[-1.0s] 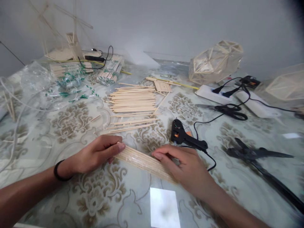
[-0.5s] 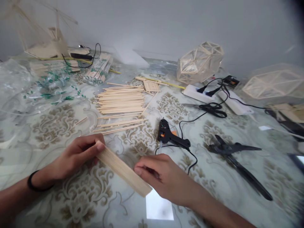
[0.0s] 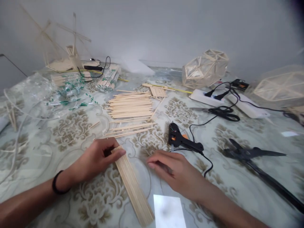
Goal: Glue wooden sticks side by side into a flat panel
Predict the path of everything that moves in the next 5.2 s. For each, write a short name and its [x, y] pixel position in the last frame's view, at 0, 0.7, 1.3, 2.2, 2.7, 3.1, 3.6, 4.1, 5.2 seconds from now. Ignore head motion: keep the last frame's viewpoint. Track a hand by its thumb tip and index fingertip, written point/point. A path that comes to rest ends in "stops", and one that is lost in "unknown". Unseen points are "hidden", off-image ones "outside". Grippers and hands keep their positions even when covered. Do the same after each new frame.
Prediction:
flat panel of glued wooden sticks: [133, 185] [134, 179] [134, 180] [134, 177] [136, 178] [140, 184] [139, 178] hidden [136, 180]
black hot glue gun with orange trigger: [181, 139] [175, 133] [181, 138] [165, 136] [165, 136] [166, 140] [167, 146] [166, 148] [166, 148]
left hand: [124, 149]/[113, 157] [124, 163]/[130, 147] [126, 166]/[134, 160] [134, 184]/[133, 154] [139, 223]/[145, 184] outside/[147, 184] [133, 220]/[145, 188] unknown
right hand: [149, 163]/[148, 168] [171, 144]/[167, 145] [184, 142]/[181, 129] [172, 140]/[172, 141] [179, 146]/[166, 140] unknown

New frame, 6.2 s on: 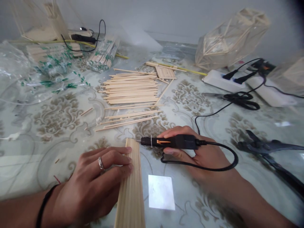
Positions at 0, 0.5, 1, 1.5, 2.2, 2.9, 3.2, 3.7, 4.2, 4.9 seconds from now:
black hot glue gun with orange trigger: [171, 142] [171, 143] [172, 144] [172, 145] [174, 149] [179, 157] [172, 144] [170, 144] [171, 143] [175, 147]
right hand: [161, 147]/[164, 143] [163, 148]/[165, 145] [162, 148]/[166, 147] [163, 149]/[166, 151] [163, 151]/[166, 153] [165, 160]/[169, 161] [163, 148]/[166, 147] [162, 146]/[164, 146] [162, 147]/[165, 150] [164, 151]/[167, 153]

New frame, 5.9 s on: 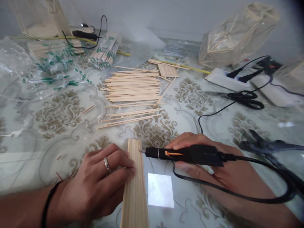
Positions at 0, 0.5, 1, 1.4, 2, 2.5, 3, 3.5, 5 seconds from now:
black hot glue gun with orange trigger: [185, 154] [186, 156] [186, 157] [187, 159] [188, 161] [189, 163] [189, 165] [191, 167] [196, 171]
right hand: [172, 159]/[176, 158] [172, 160]/[176, 159] [172, 160]/[175, 158] [173, 162]/[178, 163] [174, 164]/[181, 167] [177, 167]/[182, 170] [175, 171]/[181, 170] [176, 170]/[185, 172] [177, 176]/[177, 170]

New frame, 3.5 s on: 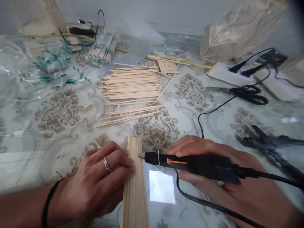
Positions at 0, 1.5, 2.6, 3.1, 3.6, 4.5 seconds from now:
flat panel of glued wooden sticks: [135, 182] [135, 182] [144, 180] [140, 183] [143, 192] [145, 195]
black hot glue gun with orange trigger: [191, 165] [195, 169] [197, 152] [193, 154] [196, 158] [207, 175]
left hand: [123, 173]/[131, 175] [123, 173]/[133, 176] [132, 158]/[138, 165] [137, 161]/[136, 155] [141, 166]/[141, 149] [145, 178]/[139, 152]
right hand: [175, 167]/[185, 170] [176, 174]/[177, 168] [188, 159]/[183, 161] [183, 161]/[183, 165] [183, 163]/[188, 165] [190, 182]/[189, 177]

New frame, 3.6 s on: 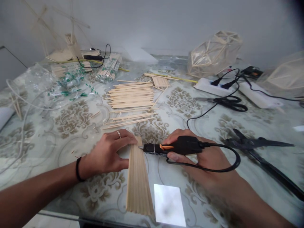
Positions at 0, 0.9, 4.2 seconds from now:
black hot glue gun with orange trigger: [173, 147] [179, 157] [171, 142]
left hand: [137, 159]/[137, 145] [141, 168]/[136, 148] unknown
right hand: [164, 150]/[169, 153] [168, 162]/[169, 160] [163, 145]/[163, 147]

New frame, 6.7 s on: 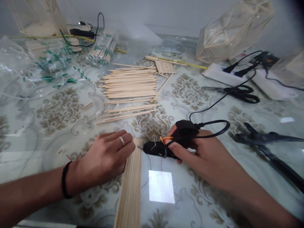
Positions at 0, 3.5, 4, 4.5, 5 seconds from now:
black hot glue gun with orange trigger: [171, 141] [175, 142] [176, 144] stops
right hand: [165, 139]/[168, 146] [167, 143]/[172, 154] [169, 145]/[170, 153] [170, 145]/[173, 154] [170, 146]/[169, 152]

